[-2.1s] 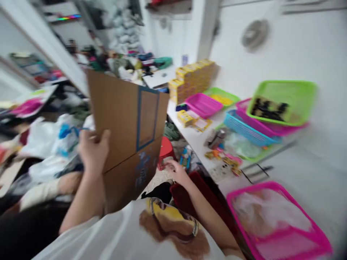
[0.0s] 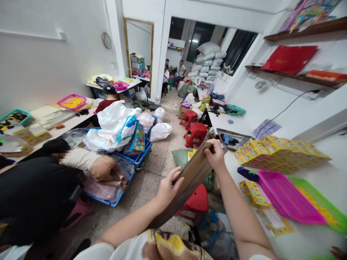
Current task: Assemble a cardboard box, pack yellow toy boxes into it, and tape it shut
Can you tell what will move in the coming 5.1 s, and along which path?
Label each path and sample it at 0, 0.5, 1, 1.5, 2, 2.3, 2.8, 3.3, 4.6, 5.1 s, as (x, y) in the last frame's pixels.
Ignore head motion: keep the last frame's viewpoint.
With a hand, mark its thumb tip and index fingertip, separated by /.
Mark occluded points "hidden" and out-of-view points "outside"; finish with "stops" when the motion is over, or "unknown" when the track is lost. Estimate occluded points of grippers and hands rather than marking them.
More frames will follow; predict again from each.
brown cardboard box: (187, 181) (176, 159) (186, 156) (193, 150) (214, 157) (215, 162) (202, 149) (178, 151) (170, 163) (169, 162)
left hand: (181, 179)/(183, 171) (156, 173)/(151, 169) (175, 176)/(174, 172) (186, 152)/(180, 155) (200, 160)/(192, 160) (204, 162)/(196, 160) (189, 170)/(188, 169) (166, 182)/(164, 178) (161, 177)/(159, 175) (163, 182)/(163, 180)
right hand: (206, 149)/(205, 146) (179, 137)/(187, 136) (197, 130)/(196, 128) unknown

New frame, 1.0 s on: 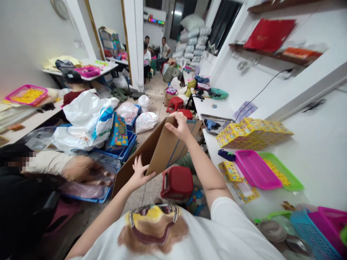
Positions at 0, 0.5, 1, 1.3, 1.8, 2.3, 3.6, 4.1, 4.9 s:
brown cardboard box: (160, 150) (170, 142) (190, 147) (192, 152) (181, 139) (160, 143) (157, 153) stops
left hand: (153, 171)/(153, 167) (162, 145)/(157, 149) (176, 152)/(167, 154) (180, 153)/(172, 153) (166, 164)/(166, 162) (148, 176)/(146, 172) (148, 169)/(147, 167) (151, 173)/(151, 171) (142, 162)/(135, 155)

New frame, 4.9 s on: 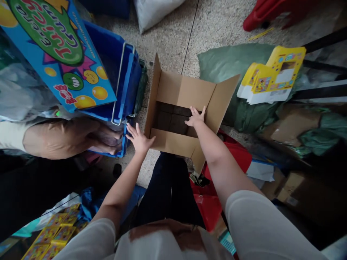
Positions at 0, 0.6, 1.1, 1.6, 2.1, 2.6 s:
brown cardboard box: (183, 114) (184, 113) (190, 113) (186, 116) (180, 113) (180, 109)
left hand: (154, 136)/(137, 122) (154, 134)/(146, 120) (174, 136)/(169, 123) (178, 135)/(175, 123) (176, 125)/(173, 122) (175, 137)/(159, 121)
right hand: (184, 122)/(189, 120) (183, 135)/(185, 116) (181, 132)/(185, 115) (222, 125)/(212, 131) (183, 129)/(181, 122) (176, 132)/(179, 119)

